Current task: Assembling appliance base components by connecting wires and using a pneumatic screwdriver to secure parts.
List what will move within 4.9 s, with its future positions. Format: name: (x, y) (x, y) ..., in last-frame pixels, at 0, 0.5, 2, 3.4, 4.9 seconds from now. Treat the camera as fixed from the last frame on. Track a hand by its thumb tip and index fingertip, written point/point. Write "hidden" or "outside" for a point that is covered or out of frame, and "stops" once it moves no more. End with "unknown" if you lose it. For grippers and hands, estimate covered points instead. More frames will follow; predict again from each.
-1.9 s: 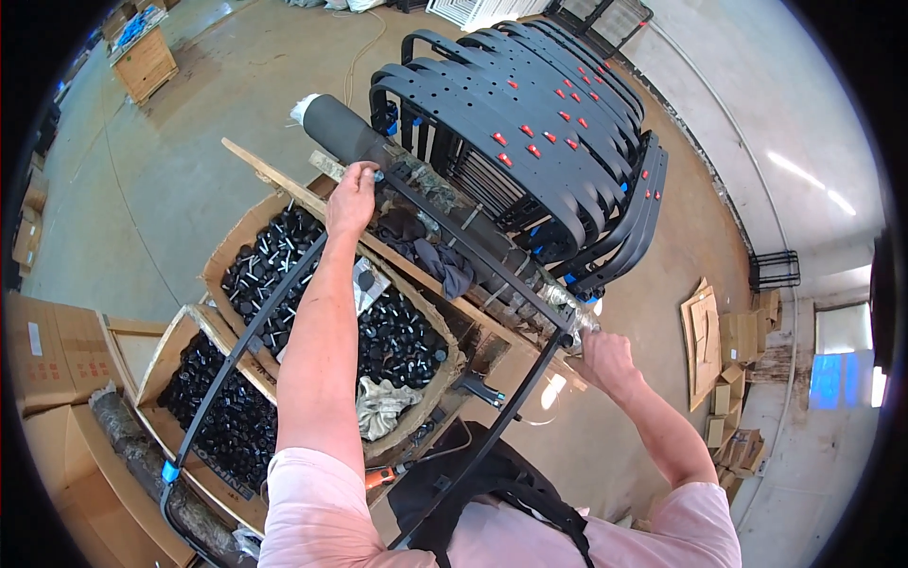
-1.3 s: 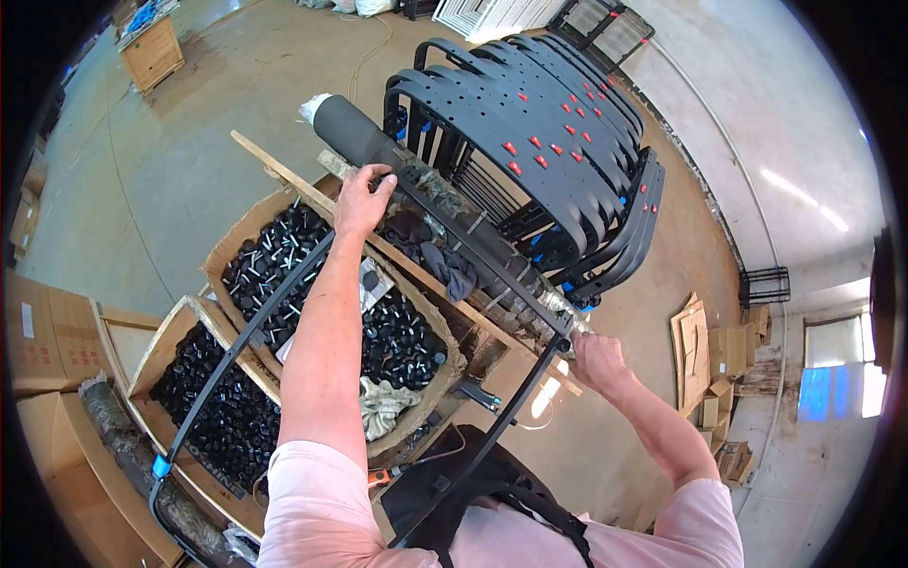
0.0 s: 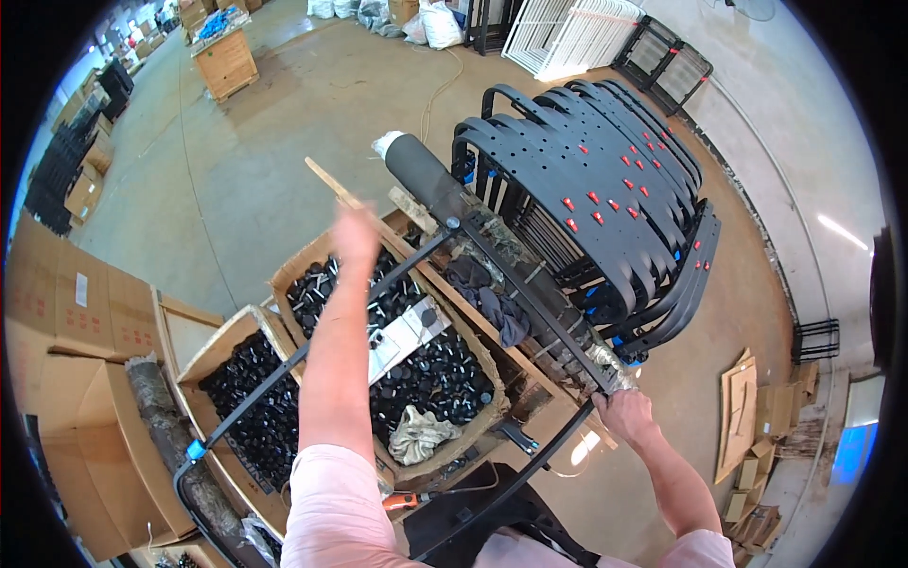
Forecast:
left hand: (373, 215)/(348, 208) (369, 208)/(346, 204) (466, 368)/(460, 364) (358, 332)/(355, 325) (431, 536)/(422, 514)
right hand: (597, 397)/(617, 411) (589, 397)/(612, 410) (604, 387)/(621, 395) (464, 422)/(483, 413) (391, 278)/(400, 270)

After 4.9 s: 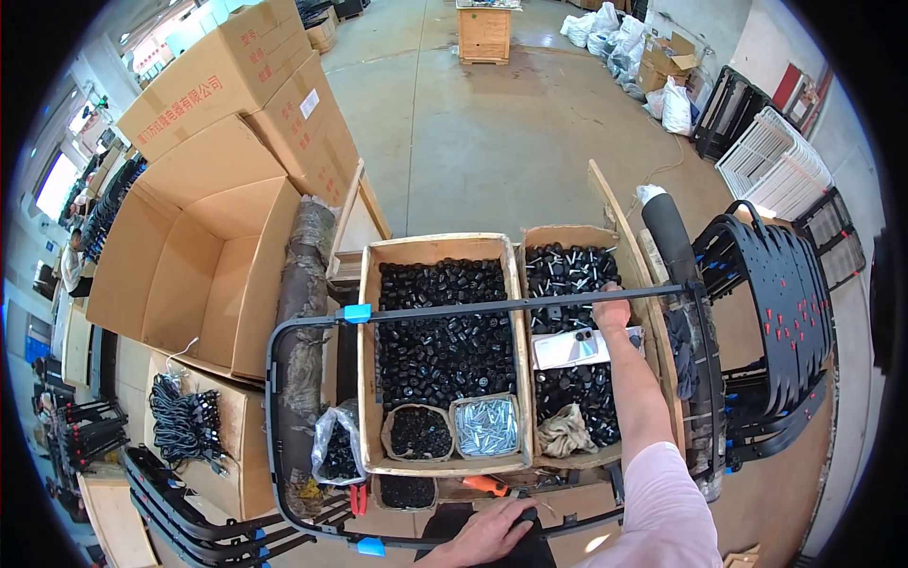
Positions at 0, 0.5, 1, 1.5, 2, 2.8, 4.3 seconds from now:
black round screw-in foot: (528, 515) (497, 506) (491, 515) (523, 527) (537, 537) hidden hidden
black round screw-in foot: hidden (555, 298) (527, 287) (522, 278) stops
left hand: (531, 525)/(537, 500) (498, 517)/(503, 494) (494, 525)/(492, 502) (524, 539)/(521, 516) (541, 547)/(547, 529) (542, 541)/(554, 529) (561, 537)/(567, 517)
right hand: (599, 297)/(608, 296) (554, 312)/(553, 295) (523, 296)/(528, 283) (522, 289)/(530, 281) (515, 293)/(511, 280) (511, 276)/(527, 275) (516, 284)/(532, 272)

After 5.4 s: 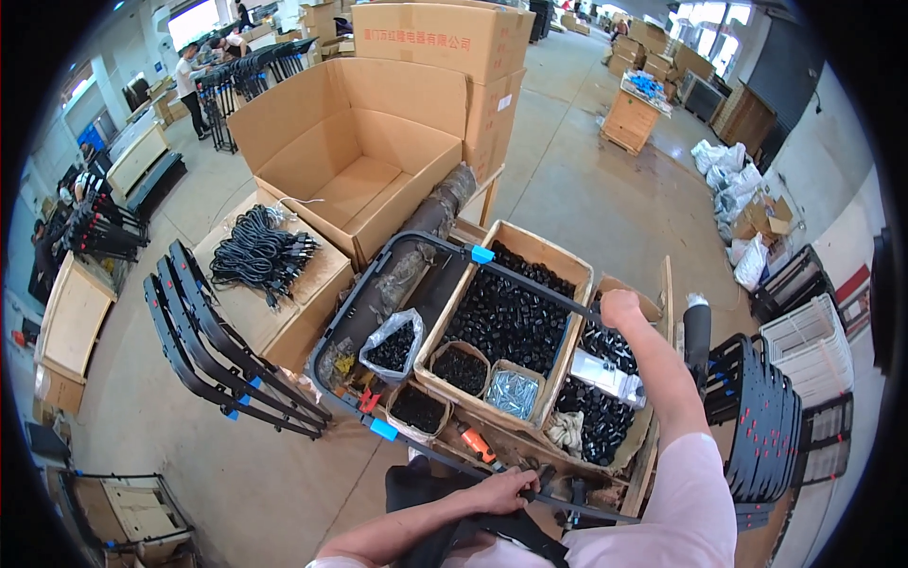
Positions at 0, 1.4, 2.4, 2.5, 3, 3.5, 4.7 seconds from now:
black power cord: hidden hidden hidden hidden (250, 256) (242, 247) (363, 340)
left hand: (523, 503)/(536, 487) (524, 502)/(542, 498) (284, 291)/(285, 289) (248, 281)/(248, 284) (250, 258)/(247, 270) (238, 240)/(248, 240) (362, 368)/(365, 377)
right hand: (605, 307)/(606, 305) (597, 304)/(600, 303) (535, 485)/(540, 469) (530, 496)/(531, 478) (540, 493)/(560, 485) (553, 501)/(558, 498) (548, 507)/(552, 504)

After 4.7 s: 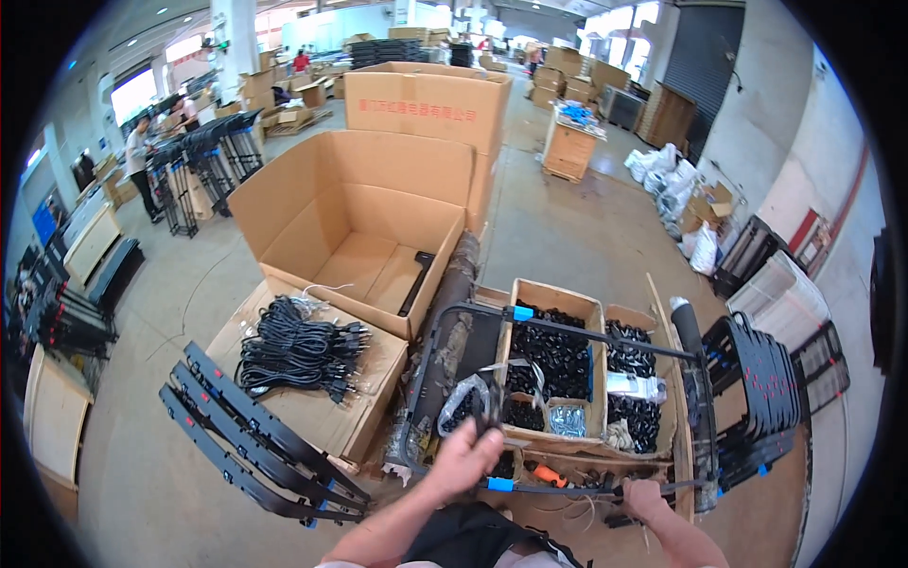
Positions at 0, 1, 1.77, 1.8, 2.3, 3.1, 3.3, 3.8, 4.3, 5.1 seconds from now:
black power cord: (487, 408) (527, 473) (524, 459) (529, 458) (555, 467) (659, 461) (621, 492) (547, 521) (478, 521) (441, 506)
left hand: (496, 431)/(496, 438) (523, 490)/(510, 483) (524, 480)/(515, 473) (526, 479)/(518, 471) (535, 490)/(525, 503) (540, 518)/(545, 492) (563, 482)/(564, 474) (539, 501)/(540, 490) (460, 497)/(473, 494) (429, 487)/(437, 491)
right hand: (627, 497)/(629, 494) (621, 501)/(626, 489) (597, 478)/(606, 482) (589, 473)/(593, 481) (623, 409)/(612, 407) (667, 469)/(656, 457) (627, 504)/(614, 492) (556, 538)/(553, 524) (490, 532)/(484, 521) (452, 516)/(449, 510)

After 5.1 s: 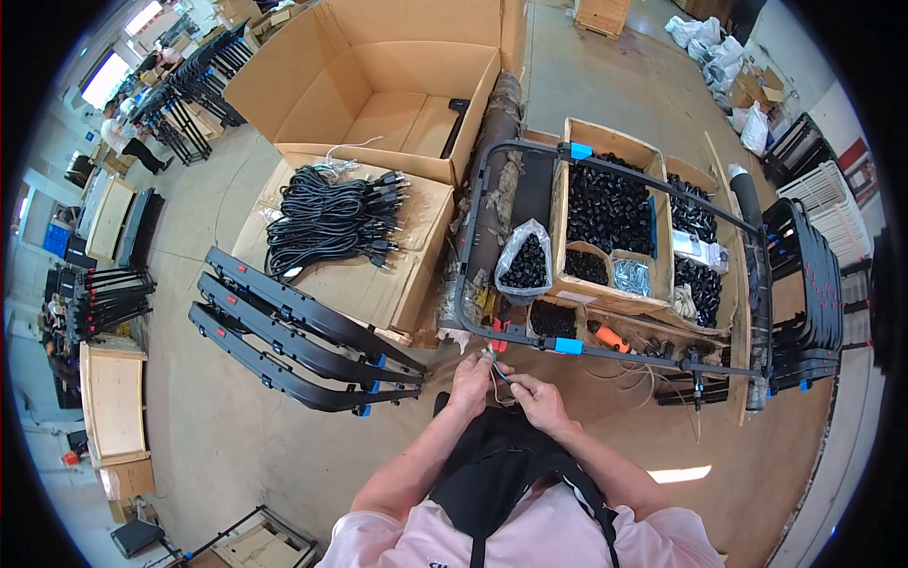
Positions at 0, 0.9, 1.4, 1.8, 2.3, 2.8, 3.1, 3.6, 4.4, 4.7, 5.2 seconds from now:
right hand: (515, 388)/(511, 380) (506, 383)/(502, 376) (499, 383)/(494, 377) (501, 383)/(497, 380) (504, 388)/(502, 384) (498, 394)/(497, 389) (498, 399)/(496, 396) (492, 397)/(488, 393) stops

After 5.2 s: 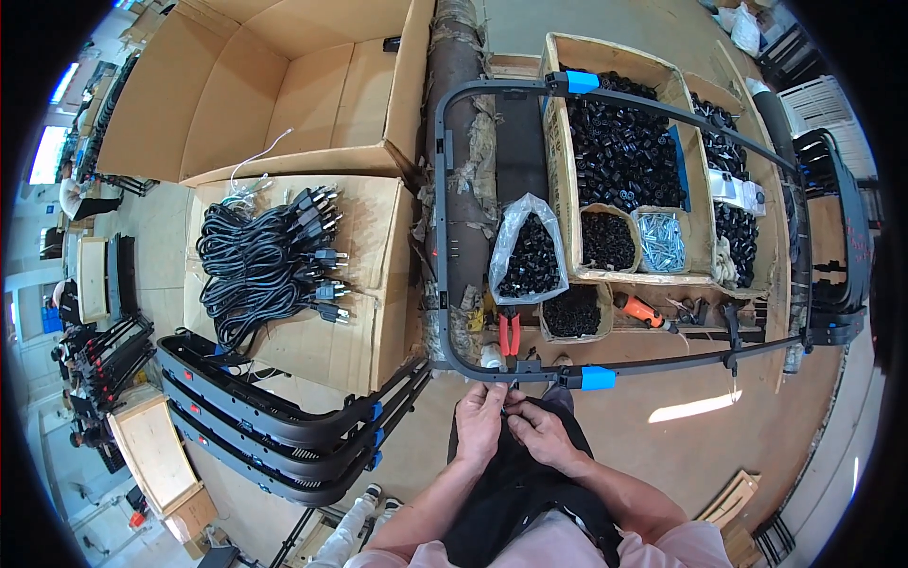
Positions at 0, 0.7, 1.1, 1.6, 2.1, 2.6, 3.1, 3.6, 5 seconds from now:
black power cord: (506, 406) (507, 394) (500, 380) (501, 394) (515, 297) (484, 301) (484, 289) (494, 300) (500, 324)
left hand: (497, 385)/(508, 385) (505, 419)/(507, 408) (489, 405)/(500, 416) (499, 425)/(510, 424) (497, 369)/(503, 371) (501, 375)/(509, 376) (505, 363)/(513, 364) stops
right hand: (512, 422)/(506, 417) (508, 388)/(499, 387) (528, 346)/(549, 343) (490, 311)/(503, 328) (534, 247)/(529, 247) (469, 273)/(473, 272) (465, 257)/(473, 254) (539, 262)/(543, 254) (559, 400)/(555, 388)

